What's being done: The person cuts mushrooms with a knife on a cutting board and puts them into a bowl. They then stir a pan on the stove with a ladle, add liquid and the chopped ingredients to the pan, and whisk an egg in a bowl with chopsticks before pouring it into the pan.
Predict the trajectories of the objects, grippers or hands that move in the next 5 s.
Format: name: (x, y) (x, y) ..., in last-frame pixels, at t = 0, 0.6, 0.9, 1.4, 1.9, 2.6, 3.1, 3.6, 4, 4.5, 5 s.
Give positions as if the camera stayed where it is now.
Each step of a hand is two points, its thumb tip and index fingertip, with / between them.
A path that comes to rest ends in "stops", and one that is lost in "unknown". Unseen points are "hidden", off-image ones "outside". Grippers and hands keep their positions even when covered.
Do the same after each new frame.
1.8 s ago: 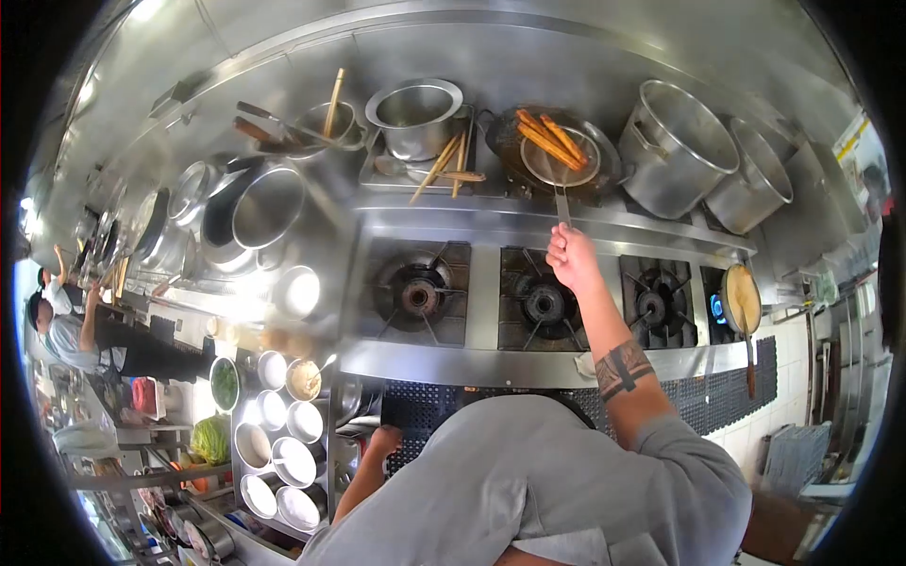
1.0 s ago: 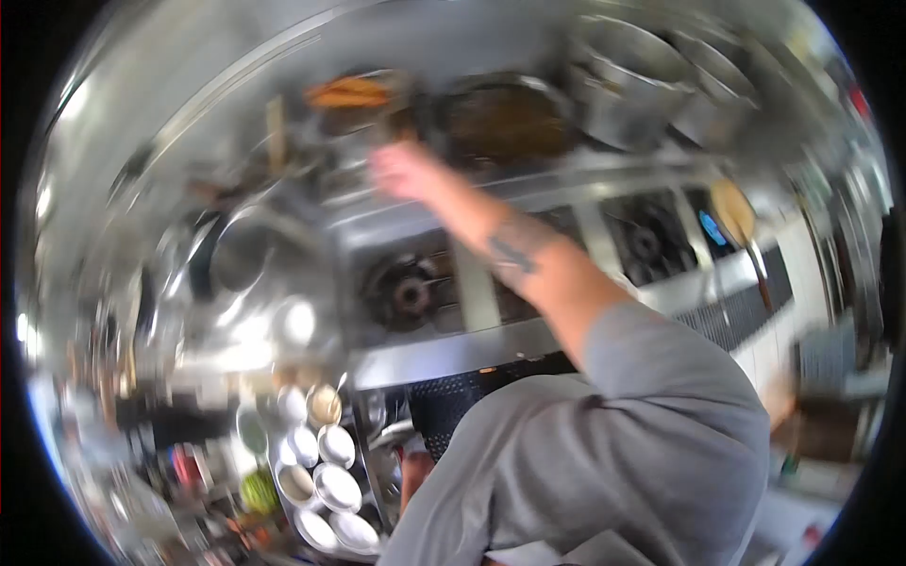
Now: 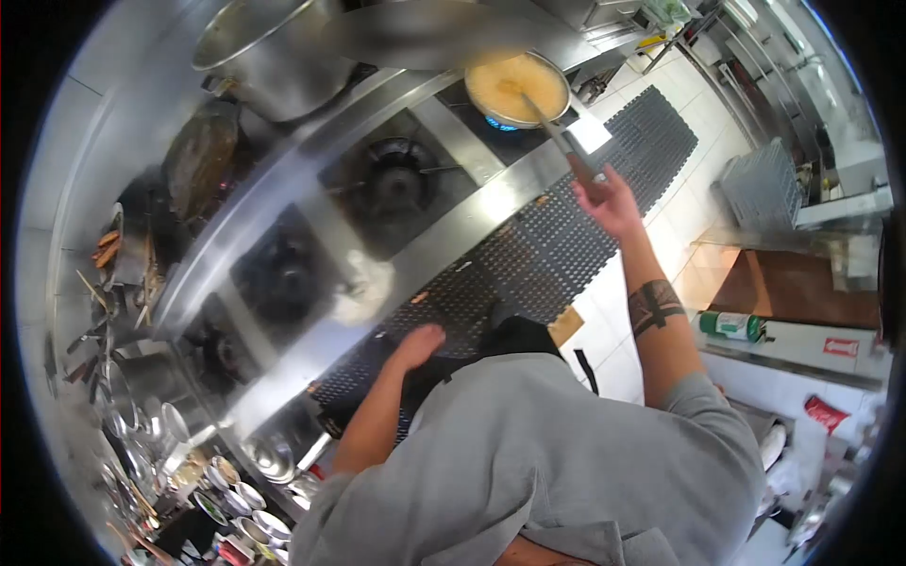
long steel ladle with wooden handle: (552, 130) (582, 74) (588, 70) (576, 68) (594, 78) (602, 82) (606, 119) (574, 142) (279, 398) outside (142, 518)
left hand: (442, 333)/(440, 331) (505, 224)/(502, 229) (499, 235)/(501, 239) (494, 238)/(491, 238) (506, 234)/(499, 238) (562, 319)/(558, 318) (517, 409)/(516, 409) (507, 443)/(507, 440) (466, 466)/(464, 464) (461, 504)/(464, 501) (369, 539)/(372, 534)
right hand: (606, 164)/(581, 174) (641, 157)/(634, 155) (650, 174)/(647, 162) (651, 125)/(632, 104) (663, 120)/(641, 112) (639, 131)/(639, 129) (614, 161)/(618, 160) (540, 164)/(563, 179) (385, 371)/(387, 368) (250, 523)/(253, 523) (142, 517)/(142, 515)

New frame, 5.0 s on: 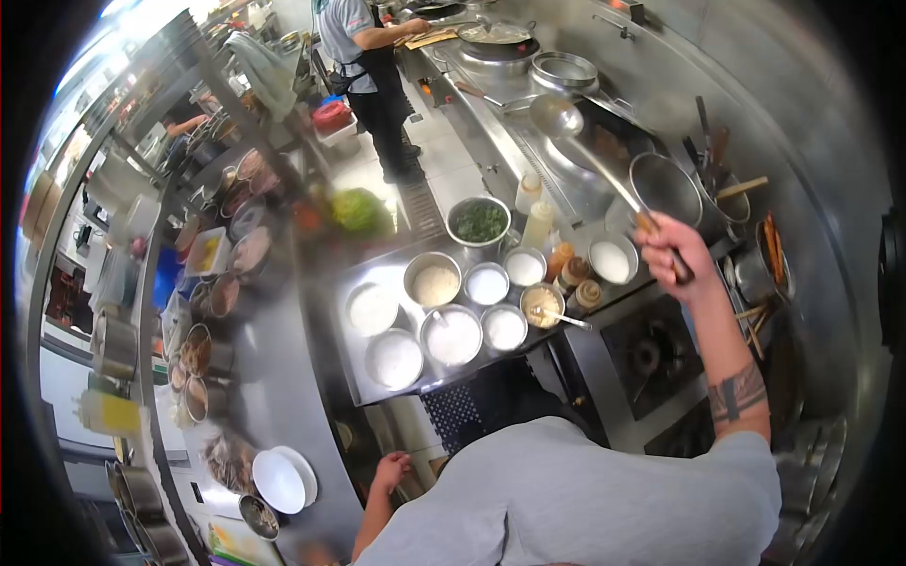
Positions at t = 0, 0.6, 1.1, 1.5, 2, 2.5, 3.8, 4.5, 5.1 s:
long steel ladle with wooden handle: (606, 175) (583, 64) (569, 61) (595, 53) (573, 63) (596, 54) (654, 333) (649, 335) (652, 314)
left hand: (408, 454)/(409, 453) (432, 422)/(427, 429) (432, 387)/(426, 392) (431, 398)/(425, 402) (434, 411)/(429, 414) (444, 436)/(441, 435) (464, 444)/(463, 437) (620, 286)/(627, 296) (618, 289)/(616, 296)
right hand: (653, 230)/(645, 220) (583, 81)/(584, 83) (571, 60)/(572, 60) (607, 53)/(605, 55) (574, 71)/(574, 72) (611, 51)/(611, 51) (649, 402)/(666, 372) (655, 397)/(665, 367) (666, 382)/(671, 349)

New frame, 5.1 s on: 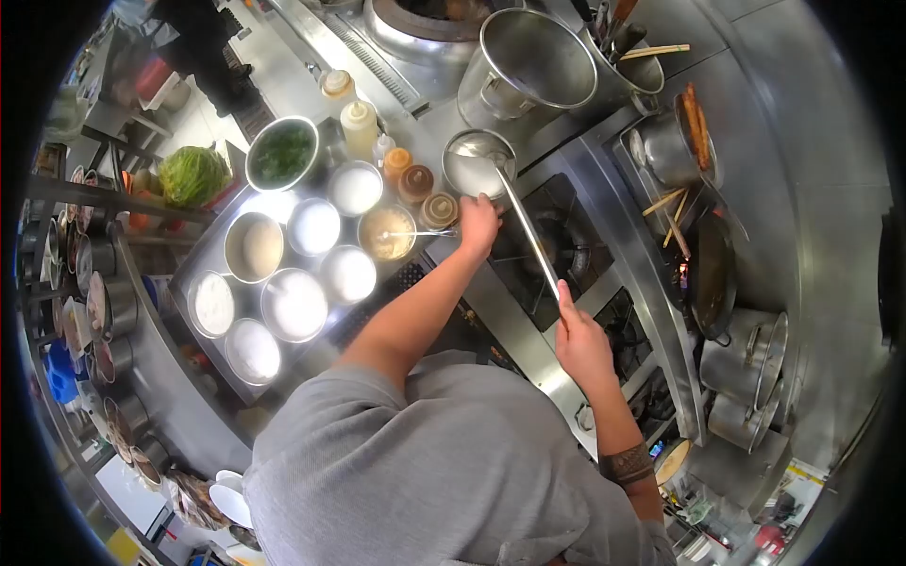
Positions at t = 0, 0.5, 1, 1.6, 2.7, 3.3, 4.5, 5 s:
long steel ladle with wooden handle: (531, 235) (548, 255) (534, 247) (592, 404) (588, 551) (622, 541) (657, 526) (660, 525)
steel bowl of white slurry: (478, 163) (485, 165) (490, 166) (575, 264) (622, 505) (651, 491) (666, 479) (670, 483)
left hand: (483, 191)/(482, 197) (478, 187)/(478, 192) (489, 185)/(491, 185) (561, 288)/(561, 285) (619, 506)/(616, 504) (647, 497)/(646, 494) (660, 492)/(660, 489) (663, 496)/(662, 492)
right hand: (563, 325)/(564, 283) (593, 352)/(589, 303) (562, 340)/(565, 293) (572, 490)/(589, 448) outside outside/(610, 559) (642, 554)/(650, 538) (647, 555)/(653, 539)

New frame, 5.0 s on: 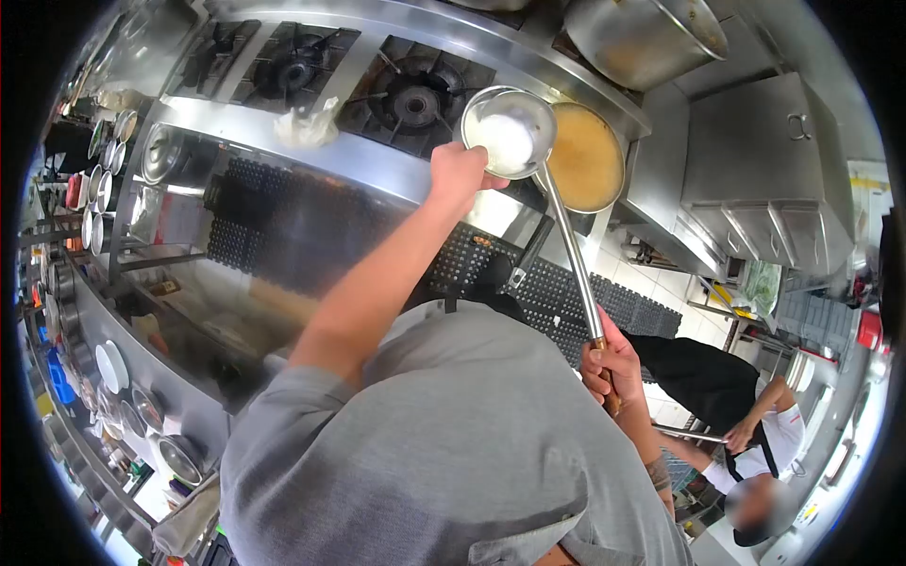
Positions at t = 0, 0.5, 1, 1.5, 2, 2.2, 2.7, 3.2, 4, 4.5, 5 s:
long steel ladle with wooden handle: (568, 241) (563, 238) (557, 230) (563, 232) (584, 211) (575, 205) (555, 223) (551, 221) (568, 202) (552, 207) (575, 189)
steel bowl of white slurry: (508, 133) (505, 117) (493, 112) (505, 122) (505, 106) (501, 109) (493, 110) (498, 106) (504, 99) (491, 96) (486, 95)
left hand: (484, 150)/(489, 151) (485, 138)/(488, 137) (478, 135)/(483, 133) (483, 140)/(487, 138) (484, 125)/(485, 126) (483, 128)/(484, 129) (479, 128)/(480, 131) (480, 124)/(483, 125) (485, 115)/(489, 118) (471, 111)/(474, 117) (469, 115)/(470, 119)
right hand: (592, 353)/(592, 299) (581, 357)/(594, 308) (572, 336)/(585, 284) (589, 343)/(586, 291) (583, 352)/(597, 293) (583, 333)/(602, 282) (577, 322)/(578, 268) (575, 331)/(574, 278) (580, 319)/(597, 269) (589, 313)/(582, 261) (578, 322)/(597, 265)

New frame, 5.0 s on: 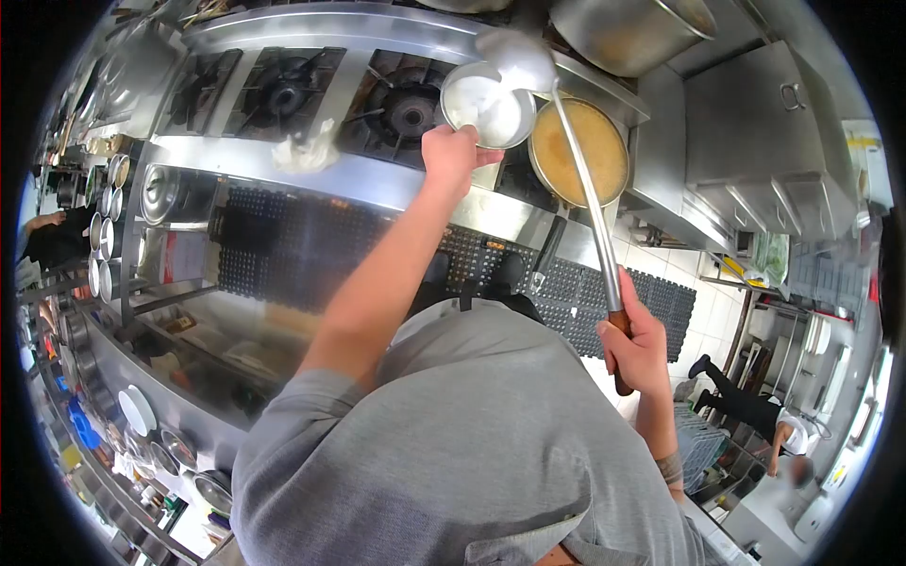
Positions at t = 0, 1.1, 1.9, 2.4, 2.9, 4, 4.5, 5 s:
long steel ladle with wooden handle: (589, 195) (641, 199) (642, 222) (635, 225) (598, 236) (624, 241) (618, 180) (596, 248)
steel bowl of white slurry: (487, 105) (516, 103) (480, 169) (476, 172) (473, 205) stops
left hand: (473, 128)/(474, 131) (506, 126)/(503, 130) (471, 193)/(473, 192) (465, 196)/(466, 197) (457, 225)/(461, 224) (431, 265)/(433, 260) (318, 407)/(319, 404) (194, 448)/(196, 443)
right hand: (604, 326)/(616, 268) (679, 309)/(654, 266) (646, 283)/(642, 263) (626, 288)/(635, 257) (612, 290)/(609, 269) (597, 309)/(598, 311) (587, 293)/(588, 293) (558, 319)/(568, 323)

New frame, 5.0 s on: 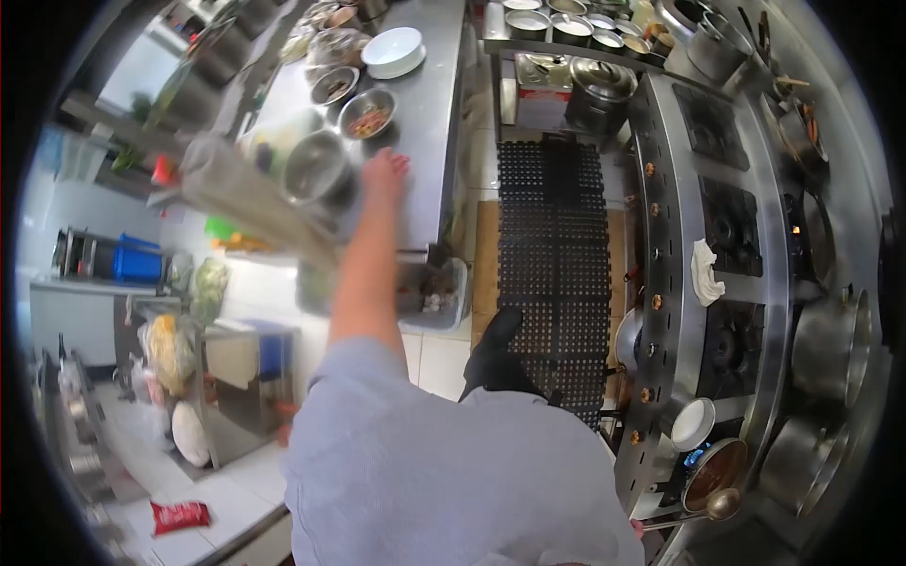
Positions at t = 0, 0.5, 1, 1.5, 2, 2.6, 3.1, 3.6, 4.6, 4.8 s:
long steel ladle with wooden handle: (689, 516) (668, 520) (678, 550) (687, 556) (691, 554) (690, 541) (683, 522) (688, 537) (689, 516) (687, 519)
small steel bowl for chopped ingredients: (368, 116) (473, 123) (754, 488) (744, 513) (752, 527) (772, 499) (518, 212) (419, 162) (656, 386) (656, 386)
left hand: (388, 143)/(390, 144) (457, 148)/(462, 145) (745, 452)/(743, 449) (744, 469)/(745, 465) (746, 476)/(748, 473) (755, 435)/(755, 427) (491, 206)/(492, 203) (432, 165)/(441, 173) (671, 477)/(658, 474) (657, 450)/(657, 442)
right hand: (627, 514)/(623, 521) (625, 524)/(620, 528) outside outside outside (650, 564)/(666, 560) (663, 541)/(657, 541) (663, 547)/(672, 545) (655, 539)/(665, 534) (662, 548)/(664, 537)

